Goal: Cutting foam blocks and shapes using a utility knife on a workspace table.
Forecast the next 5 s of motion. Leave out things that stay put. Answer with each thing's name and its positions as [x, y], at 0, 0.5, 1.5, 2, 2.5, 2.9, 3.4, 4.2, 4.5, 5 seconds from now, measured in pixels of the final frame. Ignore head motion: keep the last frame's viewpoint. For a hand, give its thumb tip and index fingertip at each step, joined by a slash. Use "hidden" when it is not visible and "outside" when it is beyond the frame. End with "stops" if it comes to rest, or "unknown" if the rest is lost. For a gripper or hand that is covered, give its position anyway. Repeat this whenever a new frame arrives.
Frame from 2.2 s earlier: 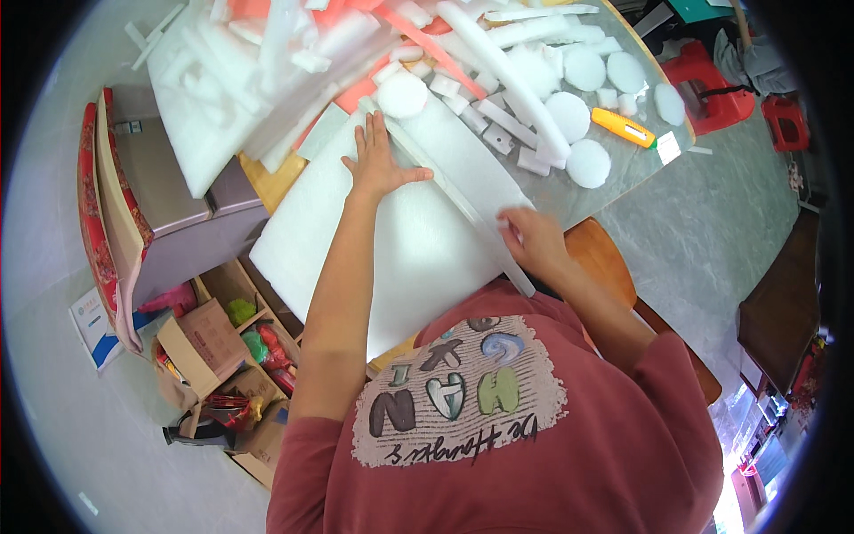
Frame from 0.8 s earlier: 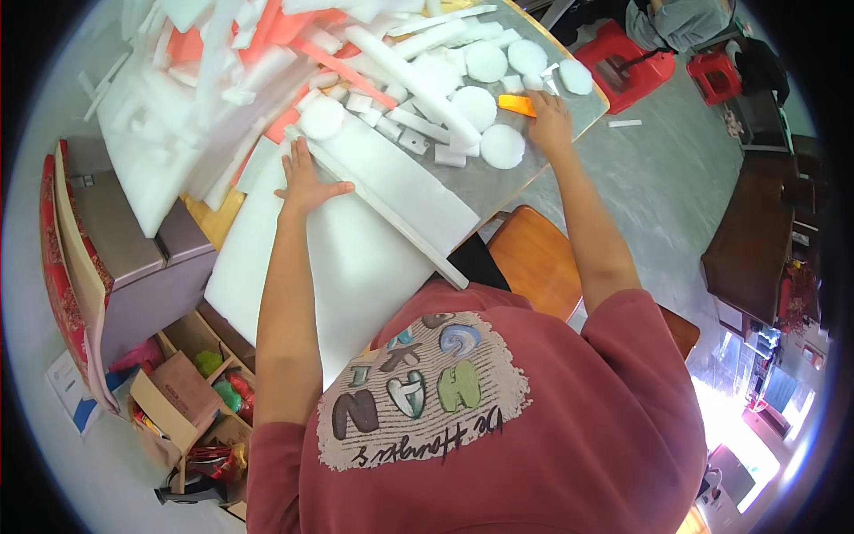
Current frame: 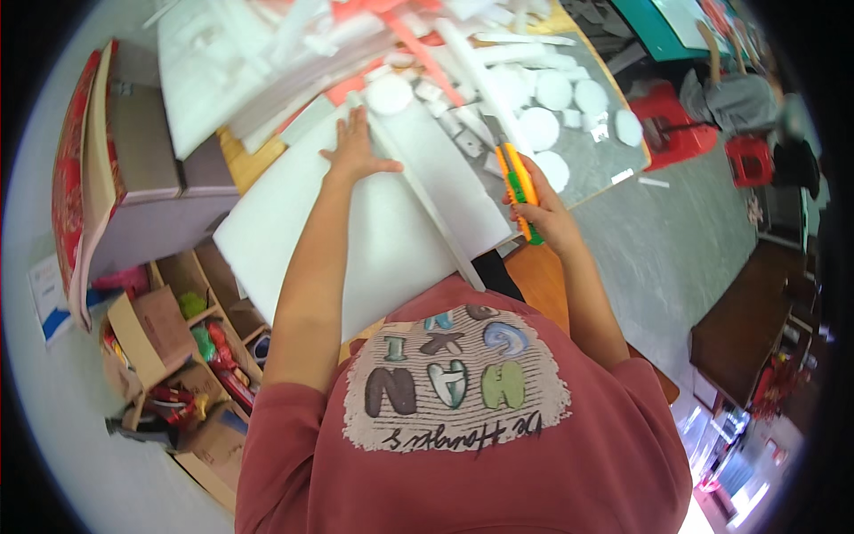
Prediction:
yellow utility knife: [518, 187] [390, 142] [399, 135] [374, 115] [370, 113] [367, 112] [369, 111] [371, 115] stops
right hand: [517, 209]/[515, 157] [410, 166]/[401, 126] [413, 163]/[409, 119] [397, 137]/[384, 102] [394, 132]/[376, 101] [393, 129]/[376, 107] [394, 129]/[376, 105] [397, 132]/[379, 107] [394, 135]/[380, 112] [397, 139]/[381, 114]

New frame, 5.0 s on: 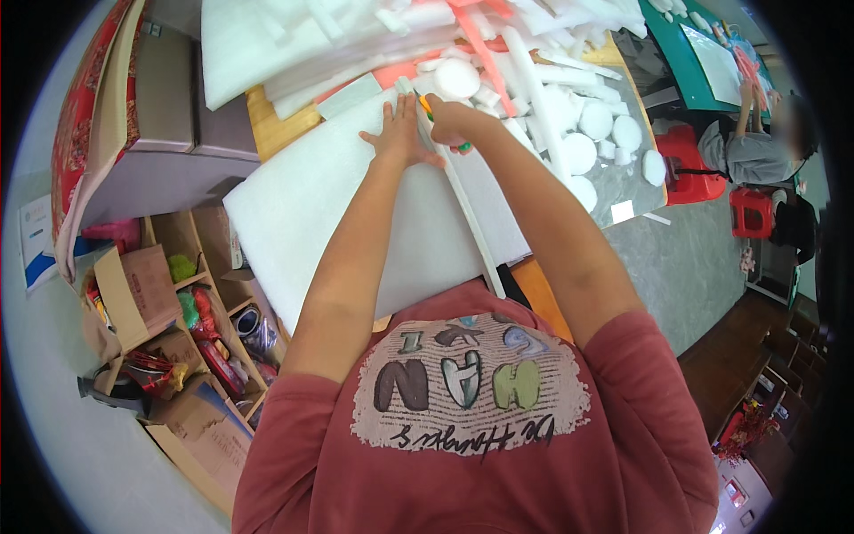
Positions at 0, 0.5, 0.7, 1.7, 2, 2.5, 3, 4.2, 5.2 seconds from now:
yellow utility knife: [428, 109] [459, 170] [476, 204] [548, 312] [617, 239] [617, 187] [608, 194] stops
long pale straightedge: [459, 190] [459, 190] [459, 190] [459, 190] [457, 189] [439, 180] [392, 185] [386, 174] [386, 174]
wide white foam strip: hidden hidden hidden [494, 186] [494, 186] [494, 186] [487, 176] [476, 168] [536, 124]
left hand: [439, 169]/[410, 97] [439, 165]/[408, 94] [438, 162]/[409, 94] [437, 158]/[406, 91] [449, 152]/[413, 119] [435, 162]/[415, 150] [424, 178]/[407, 144] [429, 206]/[418, 178] [436, 205]/[430, 180]
right hand: [447, 134]/[432, 105] [480, 191]/[460, 148] [494, 233]/[479, 184] [546, 336]/[555, 296] [596, 250]/[621, 236] [571, 194]/[586, 180] [490, 217]/[518, 189] [512, 186]/[472, 204] [552, 104]/[521, 126]

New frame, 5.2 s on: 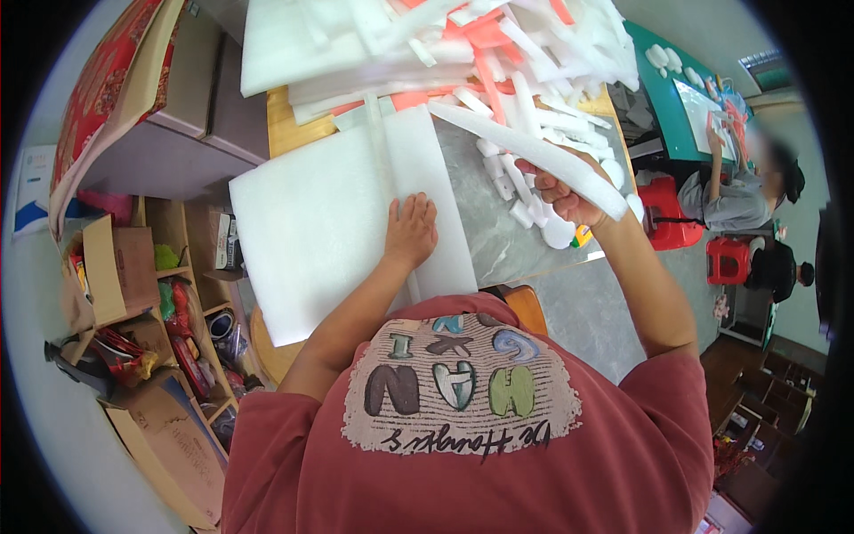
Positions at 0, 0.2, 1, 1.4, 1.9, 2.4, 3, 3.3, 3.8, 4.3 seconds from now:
long pale straightedge: [391, 190] [391, 190] [390, 190] [365, 199] [347, 196] stops
wide white foam strip: [538, 150] [531, 145] [523, 168] [474, 205] [447, 229] [442, 234] [452, 238] [448, 239] [412, 228] [410, 157]
white foam disc: [480, 117] [480, 117] [480, 117] [480, 117] [480, 117] [448, 126] [379, 249] [371, 252] [334, 251] [314, 217]
left hand: [430, 227]/[428, 203] [432, 228]/[430, 204] [407, 228]/[394, 204] [361, 221]/[348, 201] [344, 229]/[343, 214] [357, 241]/[377, 233] [357, 229]/[375, 223] [355, 231]/[370, 226] [327, 239]/[331, 226] [299, 223]/[311, 205]
right hand: [548, 140]/[520, 157] [554, 124]/[540, 137] [582, 213]/[569, 191] [511, 240]/[500, 220] [495, 212]/[473, 196] [453, 142]/[454, 125] [421, 242]/[406, 229] [392, 262]/[391, 223] [434, 221]/[435, 192] [476, 213]/[473, 204]

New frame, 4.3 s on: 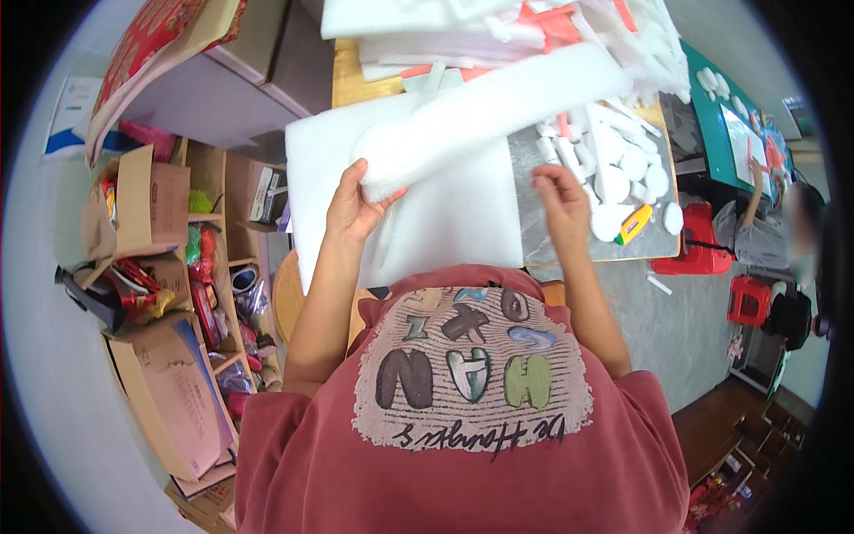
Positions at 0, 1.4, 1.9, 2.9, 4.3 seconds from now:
wide white foam strip: [490, 111] [539, 122] [551, 115] [520, 110] [493, 132]
white foam disc: [386, 150] [427, 179] [456, 167] [440, 156] [445, 173]
left hand: [364, 161]/[375, 149] [411, 202]/[403, 154] [448, 198]/[425, 144] [410, 164]/[429, 161] [456, 199]/[428, 162]
right hand: [540, 181]/[537, 173] [571, 219]/[569, 212] [491, 214]/[486, 195] [507, 199]/[501, 165] [463, 214]/[479, 134]

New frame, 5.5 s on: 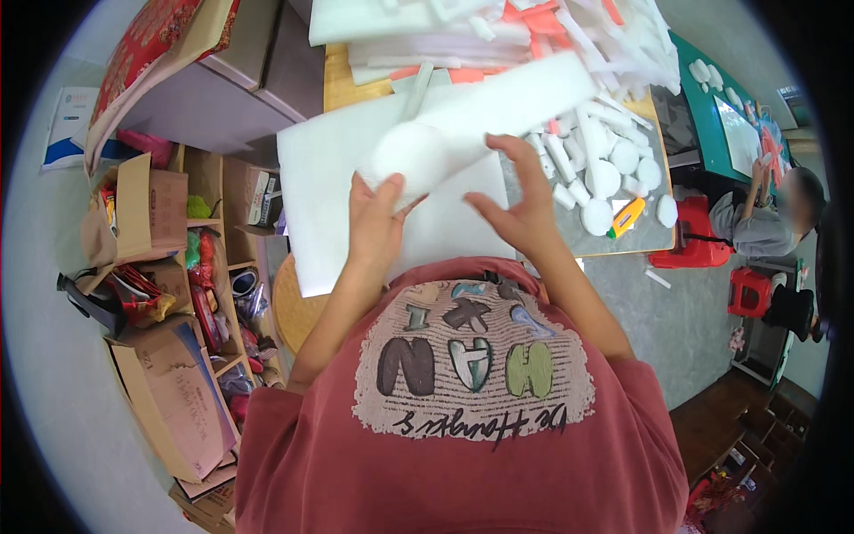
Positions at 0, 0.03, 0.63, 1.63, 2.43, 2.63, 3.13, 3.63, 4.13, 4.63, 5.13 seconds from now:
yellow utility knife: [626, 218] [626, 218] [626, 218] [626, 218] [632, 206] [635, 206] [538, 199] [531, 207] [527, 216] [511, 209] [504, 203]
wide white foam strip: [483, 116] [481, 112] [506, 148] [501, 154] [499, 154] [494, 153] [497, 147] [480, 165] [465, 160] [469, 158] [479, 164]
white foam disc: [410, 155] [396, 150] [427, 178] [427, 186] [422, 190] [420, 190] [427, 190] [423, 203] [438, 191] [423, 208] [429, 208]
left hand: [402, 174]/[391, 154] [390, 171]/[383, 153] [420, 189]/[418, 183] [420, 198]/[413, 187] [416, 200]/[406, 203] [416, 200]/[405, 204] [423, 210]/[400, 186] [411, 218]/[404, 206] [432, 209]/[411, 205] [429, 227]/[381, 206] [436, 225]/[411, 185]
right hand: [463, 198]/[479, 142] [476, 196]/[492, 148] [563, 219]/[562, 214] [603, 220]/[608, 214] [620, 214]/[640, 217] [622, 215]/[639, 217] [538, 218]/[538, 193] [524, 223]/[536, 207] [543, 228]/[548, 211] [520, 228]/[524, 208] [505, 222]/[506, 204]

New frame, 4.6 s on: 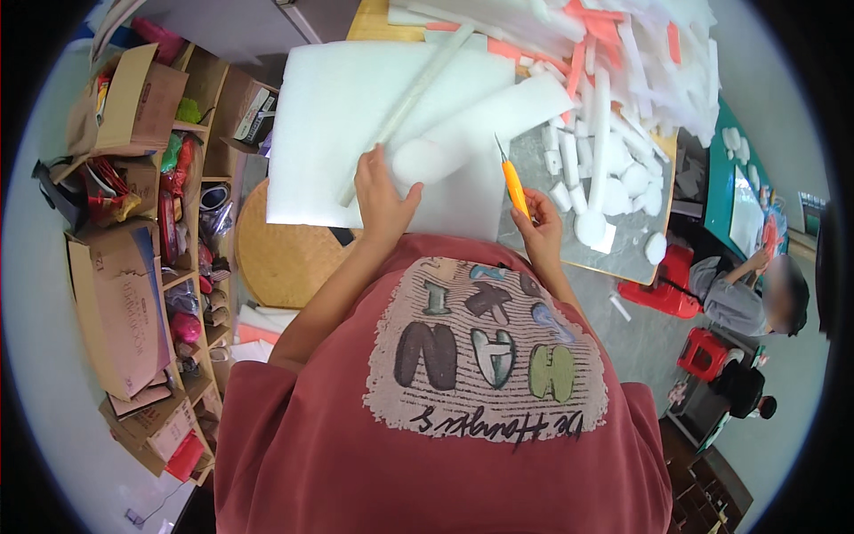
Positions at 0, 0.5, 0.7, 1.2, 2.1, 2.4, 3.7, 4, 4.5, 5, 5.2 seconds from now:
yellow utility knife: [515, 187] [507, 179] [509, 173] [506, 187] [496, 178] [477, 183] [471, 171] [470, 168] [456, 160] [460, 166] [467, 171]
wide white foam strip: [487, 123] [495, 132] [495, 132] [475, 135] [472, 139] [479, 132] [498, 121] stops
white foam disc: [419, 162] [425, 163] [396, 127] [409, 172] [422, 172] [413, 179] [417, 172] [417, 169] [416, 171] [423, 171] [415, 168]
left hand: [420, 182]/[376, 147] [428, 183]/[414, 135] [412, 151]/[378, 112] [441, 190]/[424, 157] [444, 179]/[430, 151] [432, 190]/[425, 160] [421, 187]/[419, 161] [421, 186]/[420, 163] [424, 185]/[423, 162] [428, 188]/[424, 156] [418, 185]/[401, 143]
right hand: [513, 211]/[522, 192] [499, 201]/[504, 184] [500, 192]/[505, 175] [515, 207]/[519, 189] [518, 190]/[515, 168] [494, 198]/[488, 175] [466, 198]/[462, 174] [464, 193]/[461, 170] [458, 183]/[459, 167] [468, 192]/[464, 173] [464, 196]/[460, 175]

